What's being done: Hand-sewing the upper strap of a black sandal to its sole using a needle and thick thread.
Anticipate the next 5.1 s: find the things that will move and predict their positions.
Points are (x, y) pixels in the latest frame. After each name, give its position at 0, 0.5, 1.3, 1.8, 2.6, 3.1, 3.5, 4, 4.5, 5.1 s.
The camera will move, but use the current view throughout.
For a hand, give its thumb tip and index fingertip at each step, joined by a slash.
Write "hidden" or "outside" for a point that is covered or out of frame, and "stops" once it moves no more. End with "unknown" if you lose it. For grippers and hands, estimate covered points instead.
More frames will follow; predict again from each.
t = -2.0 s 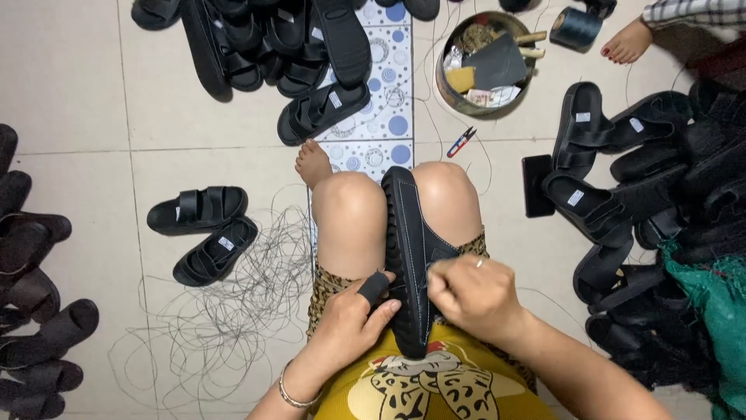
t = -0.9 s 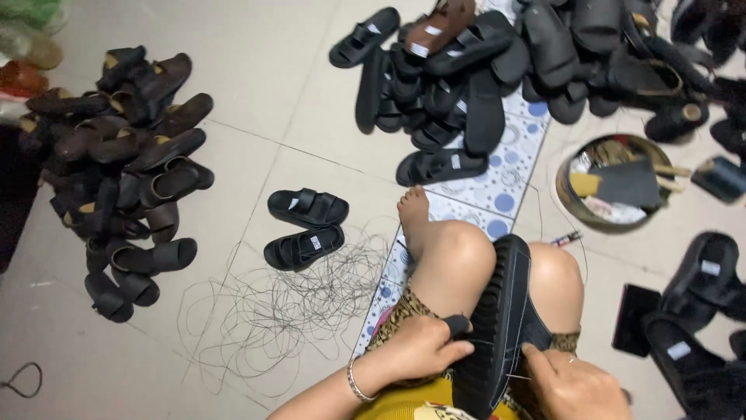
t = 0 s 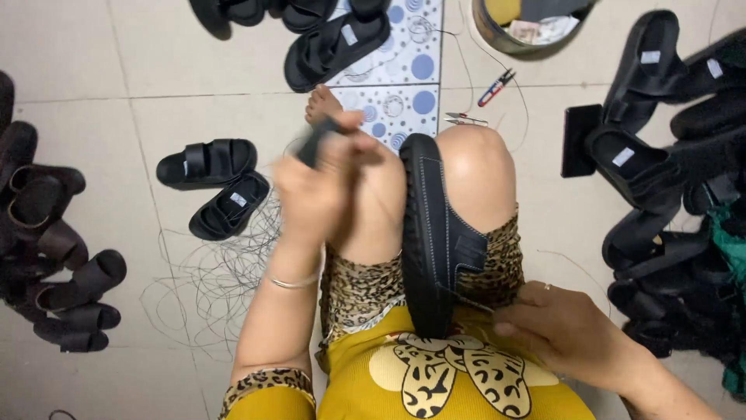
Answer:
black sandal with white stitching: (431, 236) (431, 236) (433, 221) (433, 226) (429, 221) (423, 222) (423, 222) (426, 213) (423, 221) (428, 238)
wooden-handled sewing awl: (495, 313) (606, 215) (488, 264) (459, 261) (467, 262) (502, 244) (533, 229) (468, 245) (534, 200) (515, 281)
thick sewing thread: (379, 216) (402, 263) (406, 263) (409, 262) (400, 254) (442, 246) (436, 245) (444, 243) (459, 224) (448, 283)
left hand: (348, 138)/(361, 140) (244, 160)/(248, 172) (430, 291)/(417, 202) (392, 282)/(387, 260) (331, 230)/(332, 213) (340, 241)/(345, 225) (371, 263)/(324, 212) (445, 314)/(409, 227) (426, 313)/(400, 236) (386, 278)/(411, 281)
right hand: (508, 330)/(497, 325) (580, 205)/(588, 162) (493, 305)/(452, 256) (458, 271)/(447, 241) (451, 273)/(450, 245) (597, 199)/(589, 196) (511, 239)/(507, 236) (489, 268)/(474, 252) (523, 182)/(525, 191) (504, 288)/(494, 254)

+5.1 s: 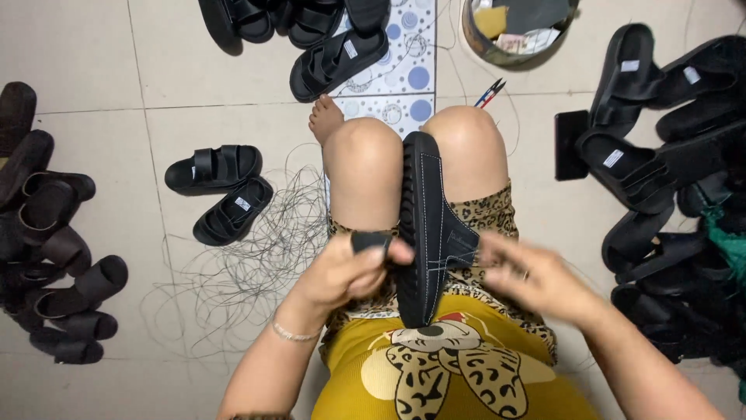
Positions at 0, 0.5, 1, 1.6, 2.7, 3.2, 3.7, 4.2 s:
wooden-handled sewing awl: (507, 268) (487, 268) (465, 268) (469, 262) (579, 263) (548, 272) (519, 281) (490, 289)
thick sewing thread: (441, 264) (360, 206) (401, 244) hidden (417, 246) (426, 249) (449, 248) (368, 173)
left hand: (380, 254)/(404, 258) (289, 111)/(310, 121) (387, 250)/(373, 180) (420, 285)/(408, 187) (363, 234)/(367, 225) (334, 227)/(323, 197) (378, 277)/(347, 292) (328, 119)/(335, 104)
right hand: (496, 275)/(486, 243) (468, 265)/(488, 283) (477, 284)/(447, 249) (465, 293)/(439, 255) (567, 270)/(535, 232) (471, 294)/(459, 284) (729, 145)/(738, 144) (503, 299)/(495, 297)

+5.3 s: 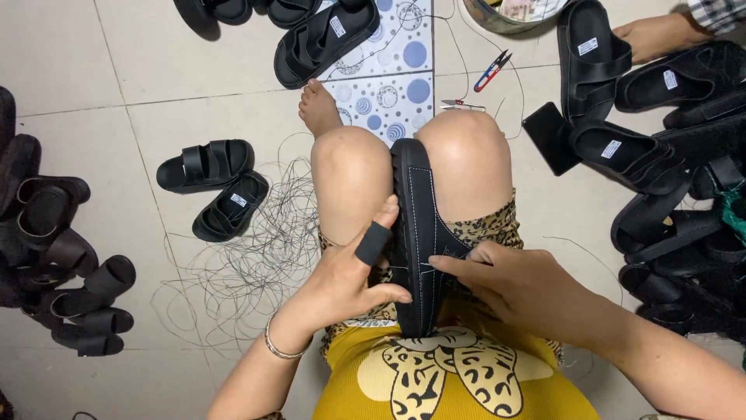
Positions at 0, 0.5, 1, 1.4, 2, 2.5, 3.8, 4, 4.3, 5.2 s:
black sandal with white stitching: (417, 237) (414, 234) (418, 233) (419, 232) (416, 224) (432, 250) stops
wooden-handled sewing awl: (460, 272) (427, 259) (468, 262) (512, 273) hidden hidden (565, 183) (565, 183) (553, 201) (597, 212)
thick sewing thread: (399, 268) (392, 260) (420, 262) (424, 262) (455, 219) (411, 261) (436, 214) (438, 214) (460, 237) (442, 236)
left hand: (411, 303)/(393, 206) (408, 289)/(377, 209) (394, 276)/(401, 255) (295, 226)/(270, 201) (430, 274)/(423, 278) (343, 272)/(358, 260) unknown
right hand: (474, 289)/(437, 263) (425, 268)/(418, 246) (500, 275)/(472, 239) (494, 280)/(502, 294) (450, 247)/(445, 257) (448, 213)/(447, 214) (544, 173)/(543, 160) (545, 176)/(545, 164) (519, 206)/(513, 178) (558, 204)/(556, 181)

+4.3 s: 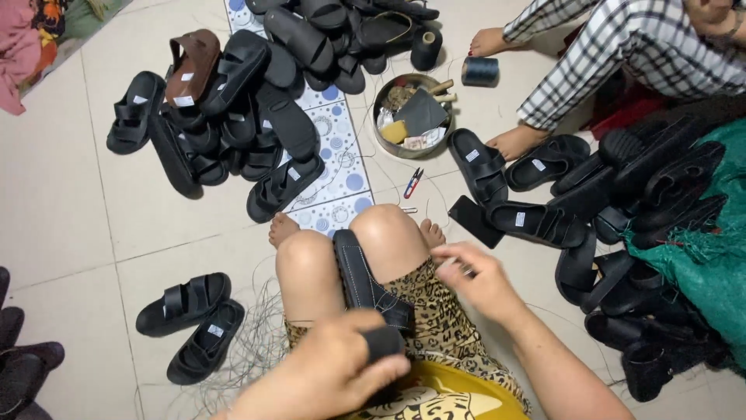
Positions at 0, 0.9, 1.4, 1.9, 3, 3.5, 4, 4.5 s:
wooden-handled sewing awl: (464, 268) (492, 269) (408, 287) hidden (420, 295) (456, 328) (419, 319) hidden
thick sewing thread: (390, 303) (380, 309) (384, 287) (388, 283) (379, 317) (382, 329) (323, 310) (350, 326)
left hand: (400, 367)/(383, 363) (375, 363)/(364, 368) (380, 337)/(373, 346) (383, 334)/(377, 334) (341, 337)/(343, 332) (341, 362)/(340, 377) (248, 244)/(274, 245) (301, 330)/(290, 282)
right hand: (440, 277)/(431, 257) (466, 270)/(458, 252) (385, 298)/(387, 305) (386, 294)/(381, 303) (409, 306)/(398, 294) (432, 346)/(430, 345) (402, 312)/(405, 330) (427, 318)/(401, 289)

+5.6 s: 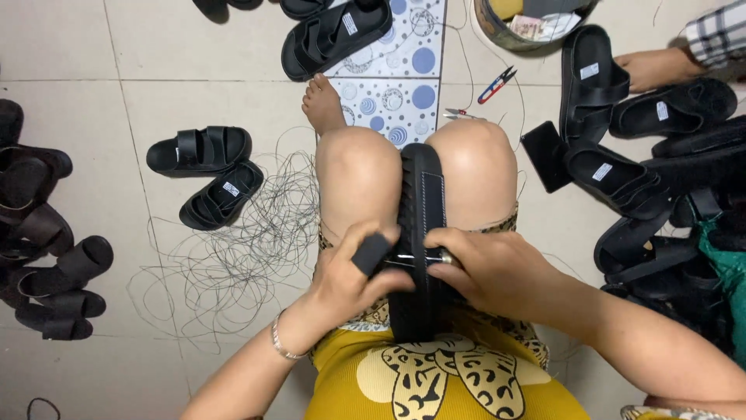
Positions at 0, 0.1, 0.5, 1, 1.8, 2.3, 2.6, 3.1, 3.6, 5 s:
black sandal with white stitching: (421, 239) (424, 242) (428, 241) (426, 250) (426, 250) (426, 250) (426, 250) (426, 243) (424, 243) (457, 246)
wooden-handled sewing awl: (441, 257) (451, 260) (477, 267) (507, 274) (499, 288) (495, 298) (482, 236) (463, 258) (457, 249) (513, 241)
thick sewing thread: (399, 258) (407, 259) (440, 266) (441, 269) (524, 230) (378, 212) (374, 227) (408, 254) (408, 254) (450, 250)
left hand: (402, 273)/(387, 220) (383, 288)/(388, 262) (403, 271)/(406, 256) (371, 265)/(361, 254) (384, 301)/(373, 316) (315, 140)/(331, 122) (265, 128)/(287, 142) (406, 283)/(408, 210) (415, 293)/(406, 193) (421, 292)/(413, 295)
right hand: (436, 267)/(429, 240) (447, 271)/(439, 242) (502, 287)/(483, 247) (484, 295)/(493, 301) outside (495, 325)/(480, 324) (498, 225)/(502, 248) (479, 277)/(447, 251) (478, 277)/(444, 243) (486, 249)/(478, 257)

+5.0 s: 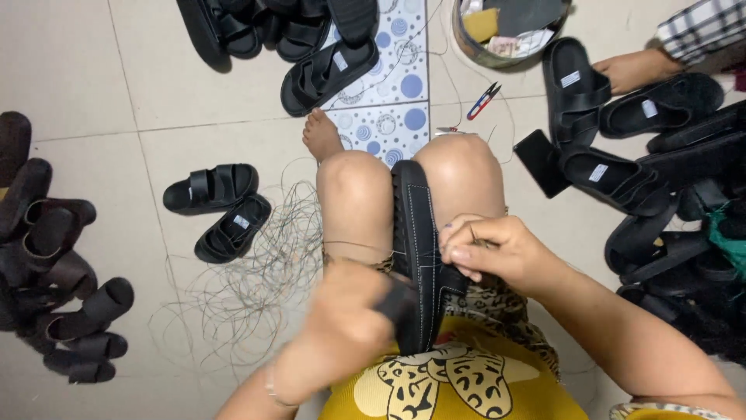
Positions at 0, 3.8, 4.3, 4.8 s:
wooden-handled sewing awl: (480, 244) (427, 205) (446, 203) (502, 191)
thick sewing thread: (420, 259) hidden hidden (430, 208)
right hand: (456, 254)/(450, 263) (408, 199)/(409, 214) (426, 190)/(426, 210) (484, 180)/(494, 143)

